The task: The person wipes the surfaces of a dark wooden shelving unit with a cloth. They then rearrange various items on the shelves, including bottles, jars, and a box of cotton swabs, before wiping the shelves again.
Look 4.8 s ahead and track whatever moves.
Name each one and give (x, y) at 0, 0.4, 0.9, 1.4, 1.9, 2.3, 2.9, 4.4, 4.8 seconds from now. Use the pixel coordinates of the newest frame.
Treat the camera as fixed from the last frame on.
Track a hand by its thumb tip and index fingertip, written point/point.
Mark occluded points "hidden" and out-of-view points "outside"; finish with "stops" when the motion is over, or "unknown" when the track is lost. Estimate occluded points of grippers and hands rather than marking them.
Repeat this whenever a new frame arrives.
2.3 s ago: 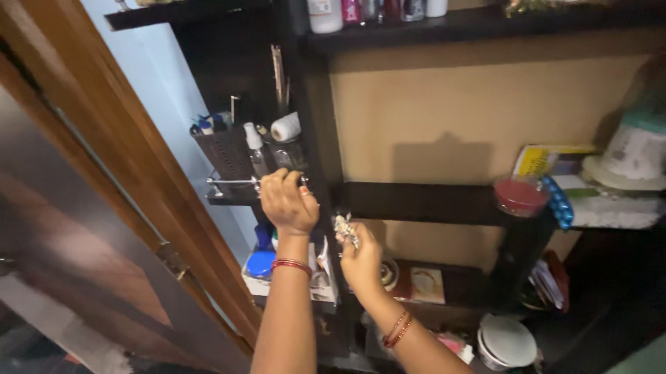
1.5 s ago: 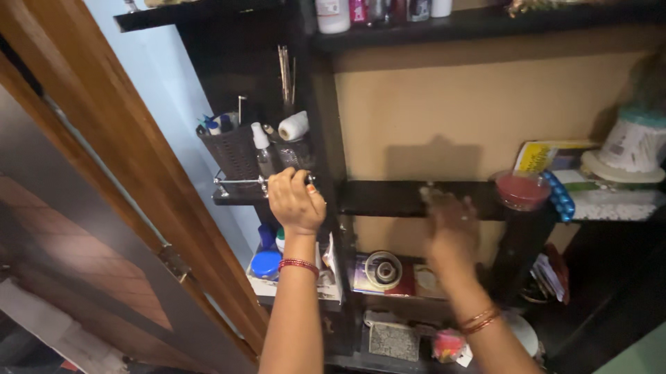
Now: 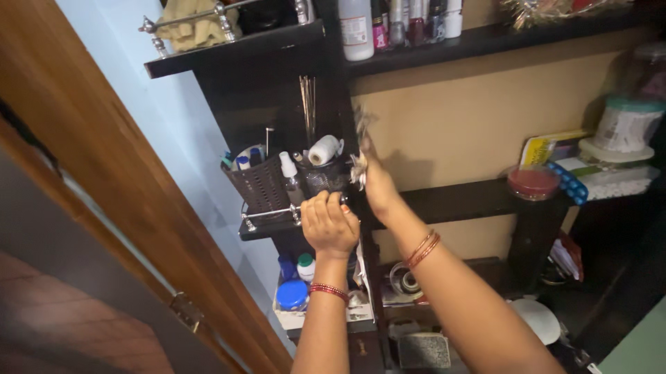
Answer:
checked beige cloth: (359, 168) (356, 149) (370, 187) (455, 198) (382, 219) (433, 210) (532, 218) (515, 234) (520, 270)
right hand: (372, 151)/(354, 152) (367, 133)/(356, 133) (368, 183)/(366, 169) (450, 207)/(454, 183) (386, 230)/(387, 212) (443, 237)/(435, 221) (543, 218)/(556, 215) (500, 255)/(506, 234) (501, 288)/(501, 278)

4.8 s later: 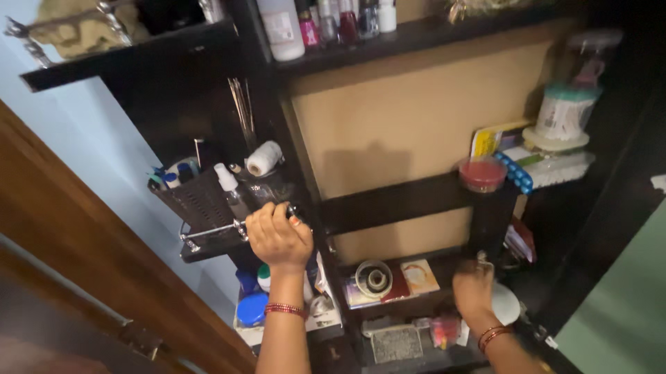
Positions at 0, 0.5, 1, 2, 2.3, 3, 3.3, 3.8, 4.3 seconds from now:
checked beige cloth: (481, 264) (445, 265) (522, 234) outside (579, 143) (338, 203) (337, 210) (332, 215) (343, 234)
right hand: (464, 283)/(464, 273) (445, 280)/(448, 270) (538, 267)/(534, 238) outside (620, 186)/(617, 149) (344, 228)/(338, 210) (343, 238)/(332, 223) (342, 228)/(336, 219) (350, 233)/(346, 227)

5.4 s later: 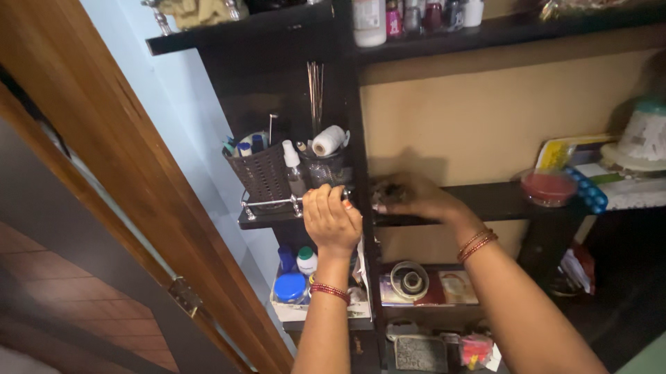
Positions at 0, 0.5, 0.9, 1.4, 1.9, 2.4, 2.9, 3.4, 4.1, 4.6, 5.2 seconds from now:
checked beige cloth: (387, 194) (404, 196) (392, 204) (444, 182) (469, 189) (443, 179) (462, 194) (461, 190) (458, 189) (449, 197) (454, 181)
left hand: (346, 199)/(338, 186) (350, 202)/(339, 187) (349, 203)/(338, 189) (392, 219)/(372, 217) (469, 195)/(467, 170) (443, 199)/(437, 184) (457, 200)/(474, 160) (453, 211)/(460, 198) (441, 192)/(431, 184) (436, 211)/(421, 183) (461, 190)/(428, 184)
right hand: (386, 204)/(381, 190) (403, 169)/(394, 176) (398, 201)/(396, 179) (460, 179)/(458, 169) (475, 171)/(471, 170) (468, 168)/(464, 162) (455, 195)/(454, 193) (465, 185)/(469, 177) (480, 177)/(459, 187) (466, 194)/(456, 172) (477, 183)/(463, 186)

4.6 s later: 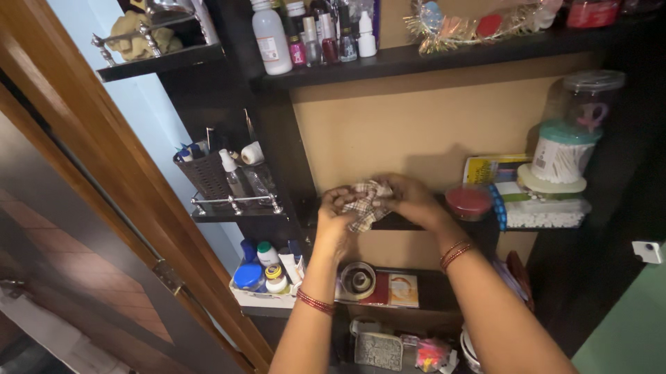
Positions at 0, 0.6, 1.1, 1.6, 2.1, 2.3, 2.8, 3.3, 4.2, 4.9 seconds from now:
checked beige cloth: (366, 204) (367, 190) (370, 190) (378, 207) (348, 177) (363, 187) (363, 185) (374, 196) (363, 201) (351, 200)
left hand: (355, 216)/(345, 191) (369, 198)/(345, 192) (349, 218)/(338, 201) (370, 188)/(360, 187) (336, 184)/(333, 172) (351, 187)/(345, 182) (352, 181)/(340, 183) (344, 181)/(326, 178) (355, 202)/(348, 197) (351, 201)/(342, 204)
right hand: (377, 202)/(374, 182) (384, 192)/(379, 195) (394, 178)/(391, 186) (388, 190)/(385, 182) (382, 199)/(381, 185) (379, 205)/(379, 191) (390, 175)/(386, 193) (383, 197)/(382, 200) (396, 176)/(392, 169) (395, 176)/(391, 180)

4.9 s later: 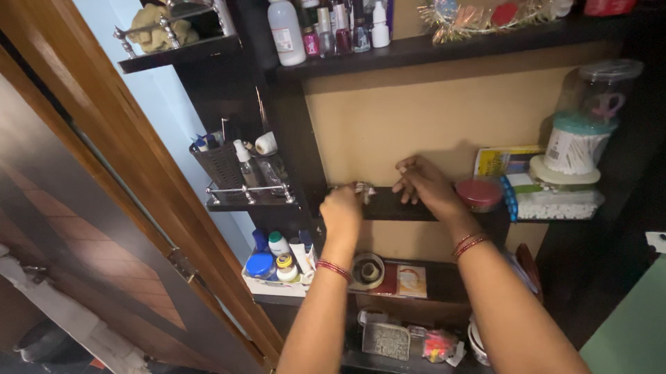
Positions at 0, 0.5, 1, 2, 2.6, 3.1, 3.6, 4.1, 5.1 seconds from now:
checked beige cloth: (359, 191) (343, 190) (344, 187) (332, 192) (338, 204) (336, 196) (344, 203) (336, 218) (222, 203)
left hand: (359, 192)/(351, 195) (375, 204)/(364, 189) (363, 184)/(357, 186) (371, 197)/(343, 184) (369, 205)/(338, 199) (370, 199)/(342, 189) (363, 226)/(351, 198) (331, 238)/(336, 217) (226, 220)/(227, 198)
right hand: (403, 167)/(399, 171) (406, 167)/(397, 176) (398, 178)/(399, 182) (398, 190)/(405, 189) (398, 192)/(405, 191) (399, 194)/(407, 189) (399, 197)/(403, 186) (395, 200)/(402, 191) (400, 200)/(406, 199)

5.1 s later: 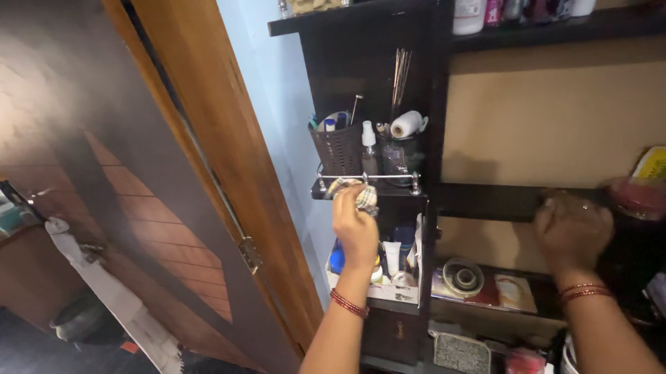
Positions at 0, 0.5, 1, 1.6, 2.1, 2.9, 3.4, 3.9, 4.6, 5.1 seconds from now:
checked beige cloth: (356, 193) (397, 194) (338, 192) (396, 189) (324, 197) (325, 283) (359, 303) (488, 297) outside (617, 77)
left hand: (358, 213)/(364, 189) (400, 205)/(407, 190) (349, 205)/(351, 188) (403, 196)/(394, 178) (324, 206)/(310, 195) (324, 291)/(320, 276) (374, 315)/(377, 301) (471, 297)/(479, 284) (538, 177)/(527, 137) (529, 172)/(504, 140)
right hand: (552, 205)/(554, 205) (556, 205)/(550, 201) (553, 205)/(551, 207) (555, 206)/(555, 205) (552, 207)/(552, 209) (556, 212)/(556, 217) (551, 210)/(555, 211) (539, 208)/(543, 201) outside (647, 101)/(648, 75)

